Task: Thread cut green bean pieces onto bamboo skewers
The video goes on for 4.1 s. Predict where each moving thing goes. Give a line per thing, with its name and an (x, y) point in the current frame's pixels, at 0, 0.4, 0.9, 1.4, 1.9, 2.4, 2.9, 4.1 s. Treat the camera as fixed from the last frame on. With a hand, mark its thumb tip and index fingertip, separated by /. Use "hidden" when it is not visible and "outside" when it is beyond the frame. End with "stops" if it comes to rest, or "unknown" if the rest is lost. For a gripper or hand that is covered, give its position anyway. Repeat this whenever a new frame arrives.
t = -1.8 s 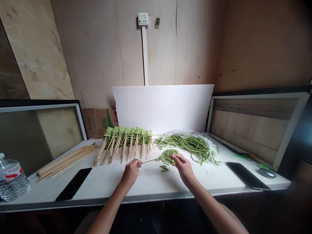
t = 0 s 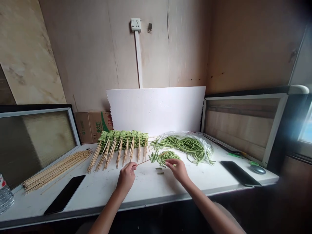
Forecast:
cut green bean piece: (166, 162) (171, 158) (170, 157) (169, 157) (169, 157) (169, 156) (168, 156) (163, 161)
right hand: (164, 162)/(165, 162) (172, 156)/(170, 157) (172, 155)/(169, 155) (172, 156)/(170, 155) (172, 156)/(170, 154) (170, 155)/(169, 154) (169, 155)/(168, 154) (164, 160)/(163, 163)

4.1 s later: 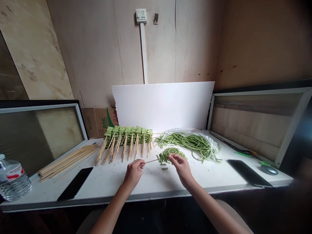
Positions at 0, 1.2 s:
cut green bean piece: (165, 168) (175, 154)
right hand: (169, 156)/(169, 159) (175, 152)/(174, 153)

